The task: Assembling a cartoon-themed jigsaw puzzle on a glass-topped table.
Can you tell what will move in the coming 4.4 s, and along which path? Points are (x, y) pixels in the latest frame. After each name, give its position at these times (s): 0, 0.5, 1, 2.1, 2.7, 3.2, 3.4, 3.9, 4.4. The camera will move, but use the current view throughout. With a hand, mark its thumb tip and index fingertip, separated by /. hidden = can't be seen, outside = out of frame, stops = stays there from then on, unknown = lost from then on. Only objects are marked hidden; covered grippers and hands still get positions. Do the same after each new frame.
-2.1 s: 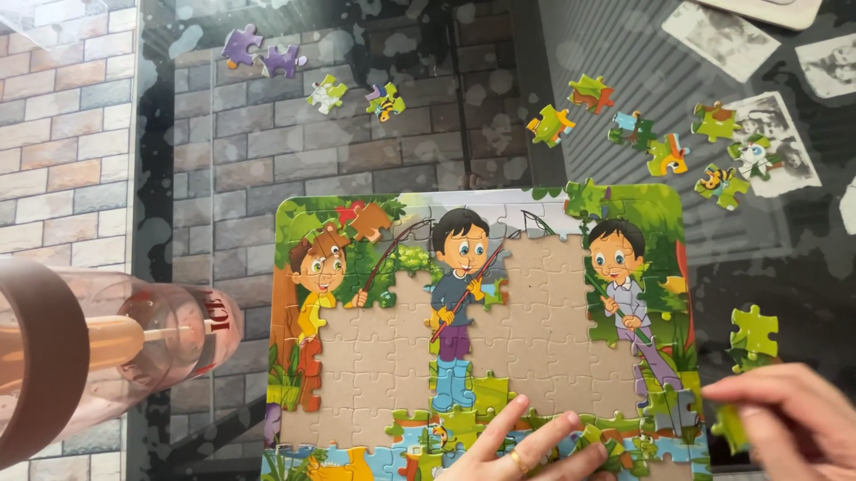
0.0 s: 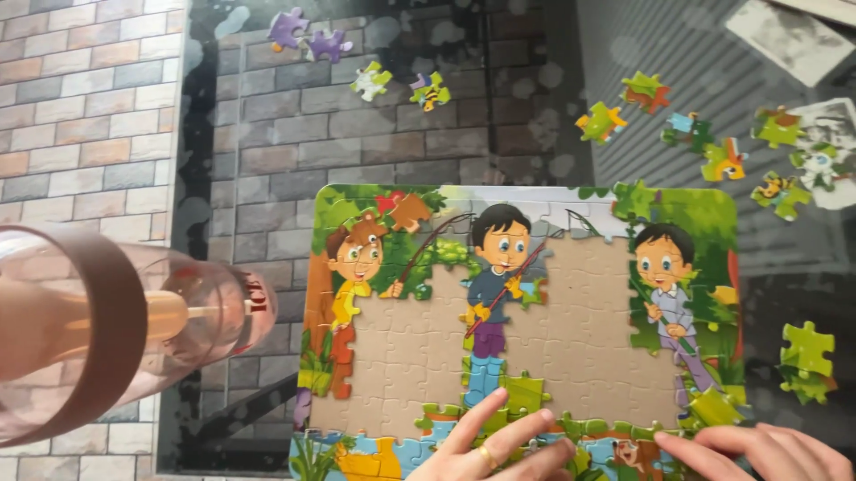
brown bear puzzle piece: (637, 457) (639, 455) (641, 454) hidden (609, 291) (616, 287) (614, 289) (628, 277) (626, 278)
left hand: outside/(564, 480) (542, 480)/(570, 476) outside/(568, 478) (501, 444)/(535, 421) (517, 426)/(499, 318) (514, 422)/(511, 308) stops

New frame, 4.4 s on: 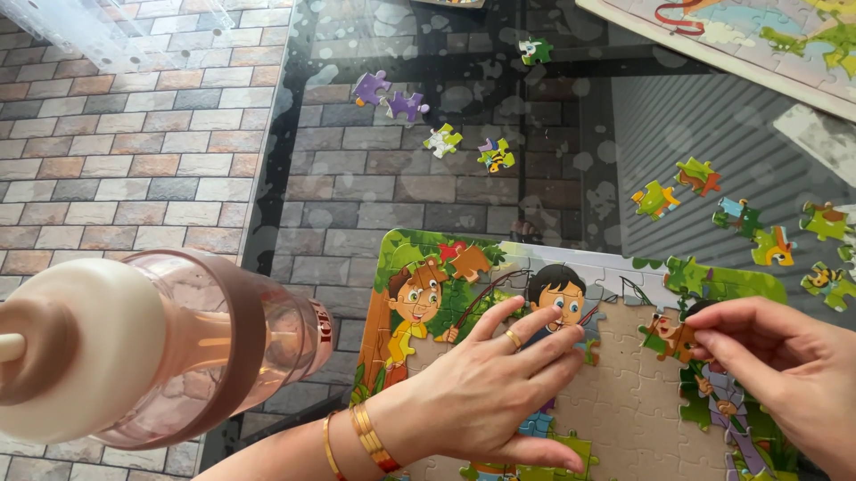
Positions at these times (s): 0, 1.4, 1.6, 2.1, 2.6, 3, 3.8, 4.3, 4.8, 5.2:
brown bear puzzle piece: (671, 335) (612, 351) (614, 353) (622, 375) (616, 377) (614, 374) (625, 382) (617, 387) (611, 383) (609, 382)
right hand: (709, 336)/(692, 322) (650, 358)/(636, 335) (652, 361)/(639, 338) (657, 377)/(650, 359) (651, 382)/(641, 365) (645, 380)/(638, 362) (660, 381)/(652, 364) (643, 391)/(638, 373) (636, 417)/(630, 375) (637, 417)/(628, 376)

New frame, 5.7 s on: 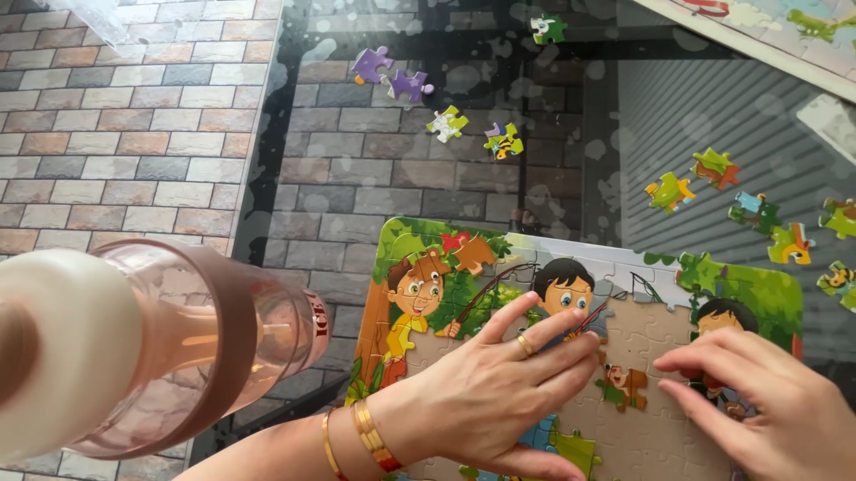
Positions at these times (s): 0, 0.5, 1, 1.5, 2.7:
left hand: (576, 480)/(587, 358) outside/(588, 359) (566, 469)/(584, 363) (544, 387)/(583, 353) (535, 392)/(538, 294)
right hand: (673, 391)/(670, 360) (651, 418)/(645, 371) (682, 374)/(692, 343) outside outside

